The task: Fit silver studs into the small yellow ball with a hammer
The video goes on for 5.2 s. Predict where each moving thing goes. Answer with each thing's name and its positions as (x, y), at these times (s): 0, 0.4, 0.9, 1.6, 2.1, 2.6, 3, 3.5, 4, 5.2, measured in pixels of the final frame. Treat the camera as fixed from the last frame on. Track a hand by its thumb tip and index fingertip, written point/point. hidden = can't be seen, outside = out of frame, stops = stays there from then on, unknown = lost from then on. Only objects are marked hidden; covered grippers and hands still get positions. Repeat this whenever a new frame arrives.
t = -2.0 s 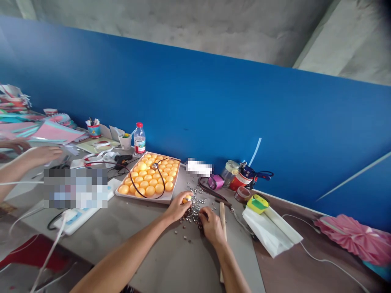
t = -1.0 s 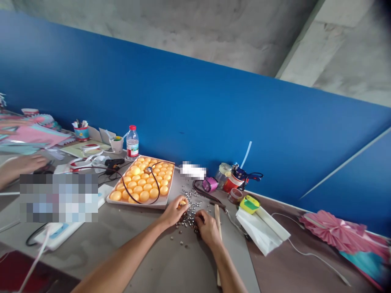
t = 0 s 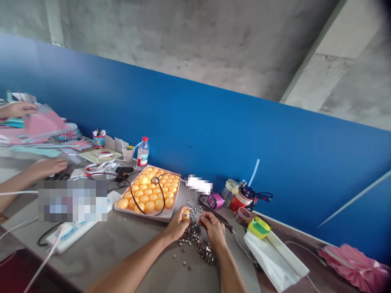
small yellow ball: (186, 214) (187, 212) (198, 208) (199, 211) (199, 211) (197, 207) (193, 205) (195, 208) (199, 209) (195, 205)
silver stud: (200, 219) (200, 217) (204, 213) (202, 212) hidden hidden hidden hidden hidden hidden
left hand: (190, 220)/(190, 210) (191, 214)/(188, 205) (202, 211)/(201, 202) (201, 211)/(200, 204) (201, 212)/(201, 205) (198, 207)/(198, 202) (195, 206)/(194, 200) (197, 207)/(196, 201) (200, 210)/(200, 204) (195, 203)/(195, 200)
right hand: (202, 216)/(201, 218) (203, 216)/(203, 216) (208, 215)/(208, 216) (204, 215)/(205, 216) (205, 214)/(206, 216) (205, 214)/(204, 216) (196, 228)/(193, 226) (204, 214)/(203, 213) (205, 214)/(204, 215) (203, 216)/(201, 215)

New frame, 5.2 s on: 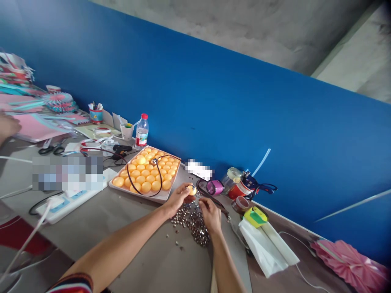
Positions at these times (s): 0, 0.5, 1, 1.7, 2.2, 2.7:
right hand: (200, 202)/(198, 201) (195, 209)/(192, 211) (192, 211)/(189, 209) (199, 207)/(196, 211) (198, 208)/(196, 211) (193, 209)/(192, 204)

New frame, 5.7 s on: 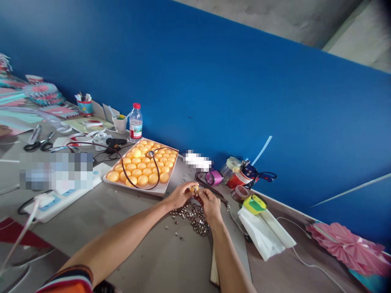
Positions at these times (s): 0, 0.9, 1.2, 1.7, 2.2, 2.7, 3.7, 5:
small yellow ball: (194, 189) (193, 186) (190, 182) (191, 183) (194, 186) (194, 187) stops
left hand: (198, 193)/(199, 185) (196, 188)/(197, 180) (191, 183)/(192, 176) (193, 185)/(193, 178) (196, 188)/(196, 181) (197, 188)/(196, 182) (195, 189)/(194, 183) (196, 194)/(198, 186)

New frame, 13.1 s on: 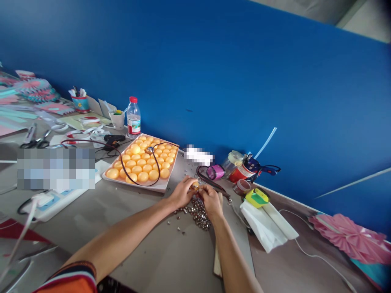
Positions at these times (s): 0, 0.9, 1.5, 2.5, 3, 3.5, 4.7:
left hand: (196, 189)/(199, 182) (195, 187)/(197, 179) (193, 184)/(194, 175) (198, 186)/(198, 177) (199, 188)/(198, 179) stops
right hand: (199, 189)/(197, 190) (202, 188)/(200, 187) (188, 199)/(187, 196) (202, 186)/(200, 187) stops

